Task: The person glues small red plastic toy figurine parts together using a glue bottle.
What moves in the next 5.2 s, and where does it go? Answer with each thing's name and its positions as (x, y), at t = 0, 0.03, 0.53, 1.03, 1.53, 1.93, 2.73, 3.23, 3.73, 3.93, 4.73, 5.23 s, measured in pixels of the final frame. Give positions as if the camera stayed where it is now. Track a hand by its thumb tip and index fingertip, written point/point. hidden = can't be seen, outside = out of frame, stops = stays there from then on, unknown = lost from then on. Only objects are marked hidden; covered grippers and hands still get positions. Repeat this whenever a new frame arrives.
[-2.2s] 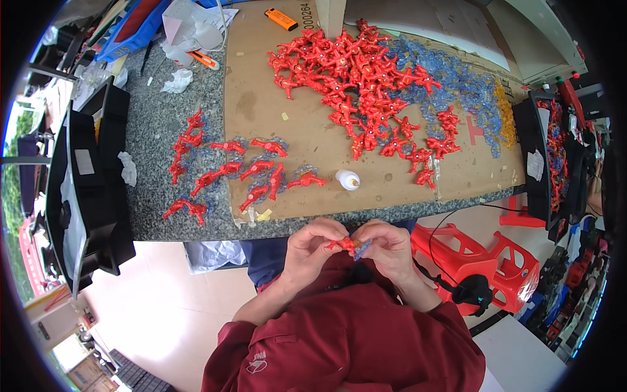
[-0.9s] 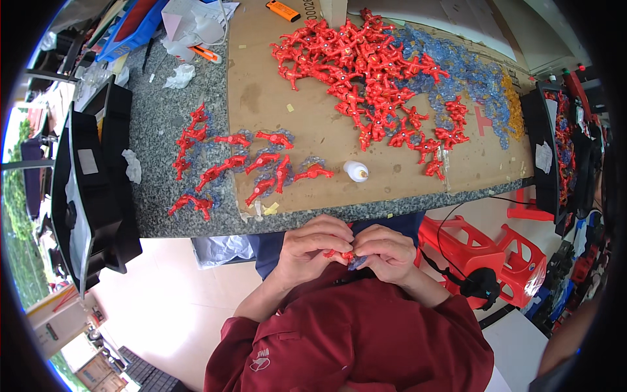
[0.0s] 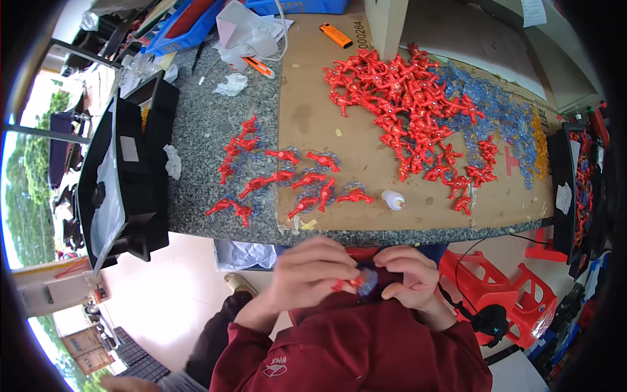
small white glue bottle: (393, 200) (393, 200) (393, 200) (391, 202) (391, 205) (421, 233) (408, 268) (418, 269) (389, 198) stops
red plastic figurine: (349, 283) (337, 271) (283, 121) stops
translucent blue figurine base: (367, 281) (356, 268) (290, 125) stops
red plastic figurine: (341, 102) (341, 102) (341, 102) (339, 104) (347, 120) (343, 237) (356, 246) (358, 246) (350, 248) (352, 251) (392, 246) (381, 246)
translucent blue figurine base: hidden hidden hidden hidden hidden hidden hidden hidden hidden hidden (415, 237) (402, 252)
left hand: (348, 277)/(355, 269) (336, 262)/(340, 253) (290, 127)/(285, 111) (341, 114)/(336, 93) (354, 135)/(336, 114) (327, 236)/(343, 220) (344, 244)/(361, 231) (347, 244)/(364, 230) (339, 249)/(351, 235) (342, 252)/(352, 238) (380, 248)/(394, 235) (379, 252)/(379, 239)
right hand: (376, 290)/(385, 266) (382, 284)/(391, 261) (415, 236)/(423, 221) (386, 210)/(394, 192) (386, 211)/(394, 196) (402, 242)/(415, 218) (391, 273)/(403, 248) (400, 274)/(412, 248) (385, 207)/(395, 186) (446, 193)/(454, 180) (418, 245)/(421, 227) (404, 257)/(402, 237)

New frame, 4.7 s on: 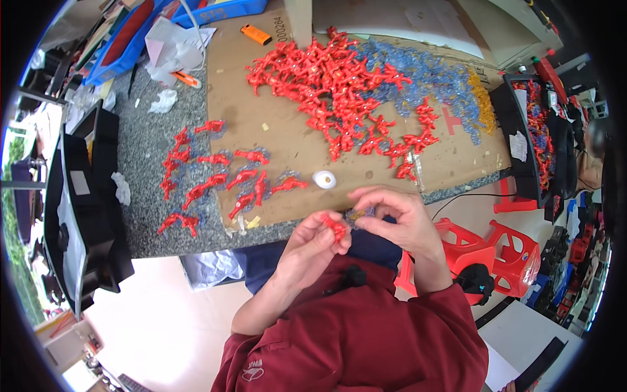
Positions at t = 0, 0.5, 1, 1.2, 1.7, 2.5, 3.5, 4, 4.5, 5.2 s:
red plastic figurine: (335, 227) (327, 230) (330, 232) (331, 232) (324, 244) (329, 246) (305, 246) (177, 114) (175, 111) (172, 107)
translucent blue figurine base: (359, 215) (349, 232) (345, 236) (343, 238) (339, 250) (345, 251) (322, 256) hidden hidden hidden
bunch of red figurines on blue bases: (243, 179) (243, 179) (243, 179) (243, 179) (243, 179) (243, 179) (243, 179) (243, 179) (243, 179) (212, 139)
left hand: (324, 232)/(336, 217) (325, 236)/(321, 223) (327, 237)/(324, 226) (328, 237)/(327, 227) (326, 253)/(320, 245) (338, 255)/(331, 243) (302, 260)/(297, 252) (173, 125)/(169, 113) (185, 158)/(174, 130) (214, 159)/(203, 139)
right hand: (364, 222)/(362, 203) (352, 236)/(344, 217) (349, 236)/(346, 223) (345, 242)/(345, 228) (339, 255)/(342, 237) (343, 252)/(346, 239) (318, 256)/(315, 236) (301, 179)/(294, 141) (298, 161)/(293, 136) (232, 133)/(217, 102)

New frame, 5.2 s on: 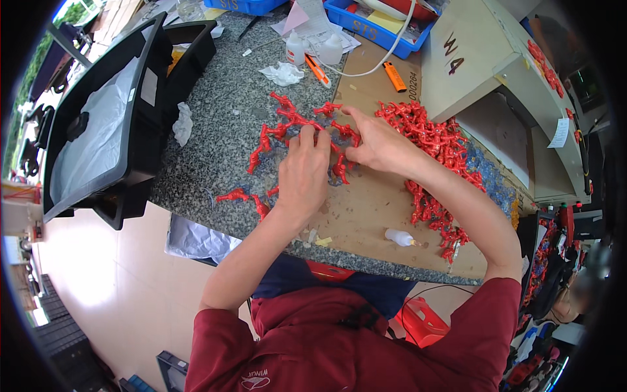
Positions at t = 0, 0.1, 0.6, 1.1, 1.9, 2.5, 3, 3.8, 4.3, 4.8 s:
small white glue bottle: (399, 237) (399, 237) (399, 237) (399, 237) (420, 271) (405, 285) (406, 286) (392, 226) stops
red plastic figurine: (327, 108) (316, 101) (297, 83) hidden hidden hidden hidden hidden hidden hidden
bunch of red figurines on blue bases: (331, 143) (324, 127) (301, 108) (296, 117) stops
red plastic figurine: hidden hidden hidden (419, 215) (381, 252) (363, 249) (367, 251) (358, 253) (373, 262) (382, 262)
translucent blue figurine base: hidden hidden hidden hidden hidden hidden hidden hidden (443, 219) (428, 247)
left hand: (316, 160)/(320, 136) (309, 147)/(310, 127) (298, 141)/(297, 110) (372, 221)/(379, 206) (374, 249)/(376, 236) (348, 242)/(364, 242) (352, 244)/(364, 247) (346, 253)/(355, 242) (360, 264)/(370, 251) (371, 264)/(381, 254)
right hand: (348, 150)/(346, 113) (337, 133)/(333, 103) (316, 111)/(316, 99) (400, 260)/(412, 236) (405, 274)/(418, 258) (387, 287)/(406, 267) (388, 289)/(405, 271) (397, 238)/(409, 225) (436, 230)/(443, 223) (427, 250)/(435, 244)

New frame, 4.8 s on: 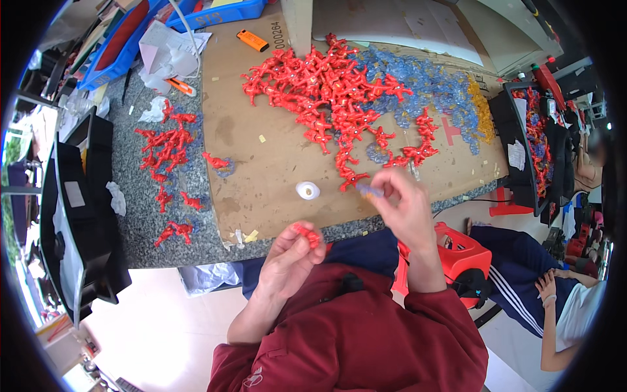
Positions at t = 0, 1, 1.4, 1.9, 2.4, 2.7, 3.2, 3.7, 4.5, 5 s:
red plastic figurine: (309, 235) (329, 251) (329, 251) (328, 255) (333, 257) (332, 259) (328, 260) (315, 271) (301, 271) (238, 197)
translucent blue figurine base: (369, 190) (350, 252) (346, 254) (348, 259) (350, 263) (349, 268) (342, 268) (324, 283) (316, 277) (245, 192)
left hand: (302, 240)/(310, 224) (328, 255)/(323, 246) (329, 255)/(324, 250) (326, 255)/(324, 251) (328, 255)/(329, 251) (332, 264)/(327, 253) (326, 265)/(324, 255) (314, 278)/(308, 268) (300, 277)/(294, 264) (261, 218)/(255, 194)
right hand: (371, 193)/(377, 183) (354, 250)/(349, 241) (350, 260)/(347, 244) unknown

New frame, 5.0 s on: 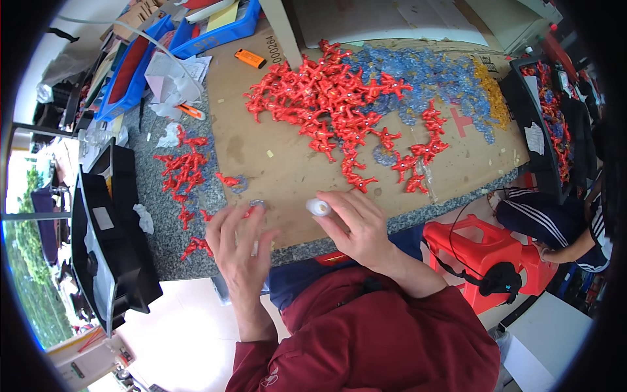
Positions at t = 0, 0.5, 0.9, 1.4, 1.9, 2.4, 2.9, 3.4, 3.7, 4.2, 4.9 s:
small white glue bottle: (318, 207) (407, 210) (391, 219) (372, 249) (374, 251) (388, 236) (339, 200) stops
red plastic figurine: (361, 183) (344, 193) (317, 220) (309, 234) (314, 235) (314, 237) (310, 241) (309, 246) (313, 248) (318, 248) (333, 259)
translucent blue figurine base: (385, 156) (385, 156) (385, 156) (385, 156) (385, 156) (385, 156) (385, 156) (373, 164) (367, 184) (366, 209) (358, 260)
left hand: (272, 232)/(261, 212) (346, 207)/(358, 182) (317, 221)/(318, 207) (301, 239)/(310, 225) (306, 241)/(316, 226) (307, 237)/(318, 229) (299, 246)/(311, 233) (305, 254)/(311, 234) (305, 252)/(312, 238) (310, 254)/(317, 237) (332, 264)/(325, 253)
right hand: (322, 219)/(326, 196) (397, 219)/(407, 193) (376, 230)/(385, 202) (356, 258)/(361, 230) (357, 259)/(363, 231) (369, 249)/(376, 222) (347, 214)/(350, 184) (381, 169)/(382, 157) (374, 188)/(376, 178) (369, 220)/(372, 211) (362, 257)/(354, 246)

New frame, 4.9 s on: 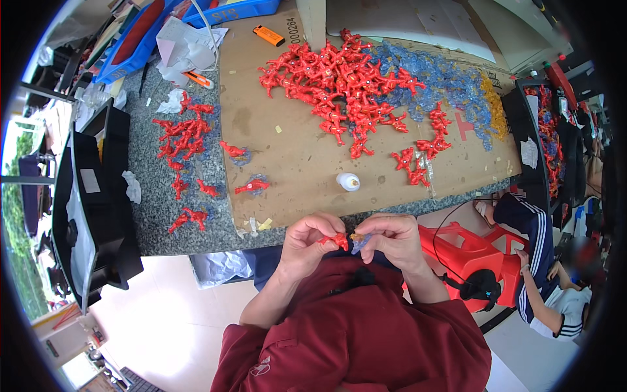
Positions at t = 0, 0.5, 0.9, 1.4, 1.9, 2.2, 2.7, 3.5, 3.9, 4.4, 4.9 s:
small white glue bottle: (348, 181) (348, 181) (348, 181) (348, 181) (348, 181) (348, 181) (348, 181) (348, 181) (382, 195) (408, 202) (392, 240)
red plastic figurine: (335, 240) (342, 242) (339, 243) (335, 254) (343, 256) (345, 246) (341, 243) (246, 209) (252, 210) (260, 211) (260, 211)
translucent blue figurine base: (361, 243) (363, 244) (358, 248) (353, 261) (360, 265) (361, 253) (359, 246) (255, 212) (260, 213) (267, 213) (267, 213)
red plastic figurine: (360, 148) (360, 148) (360, 148) (360, 148) (360, 148) (360, 148) (360, 148) (360, 148) (360, 148) (363, 188) (323, 216)
left hand: (334, 246)/(328, 233) (341, 247)/(336, 239) (337, 246)/(332, 240) (336, 257)/(330, 254) (345, 259)/(342, 256) (351, 250)/(345, 242) (349, 246)/(341, 237) (253, 213)/(241, 204) (319, 202)/(313, 192) (367, 200)/(358, 170) (311, 212)/(326, 205)
right hand: (364, 241)/(357, 229) (365, 240)/(357, 230) (360, 248)/(354, 235) (349, 263)/(353, 246) (354, 265)/(356, 251) (355, 253)/(356, 241) (350, 247)/(352, 235) (355, 204)/(367, 178) (372, 200)/(382, 180) (397, 209)/(408, 182) (373, 246)/(386, 219)

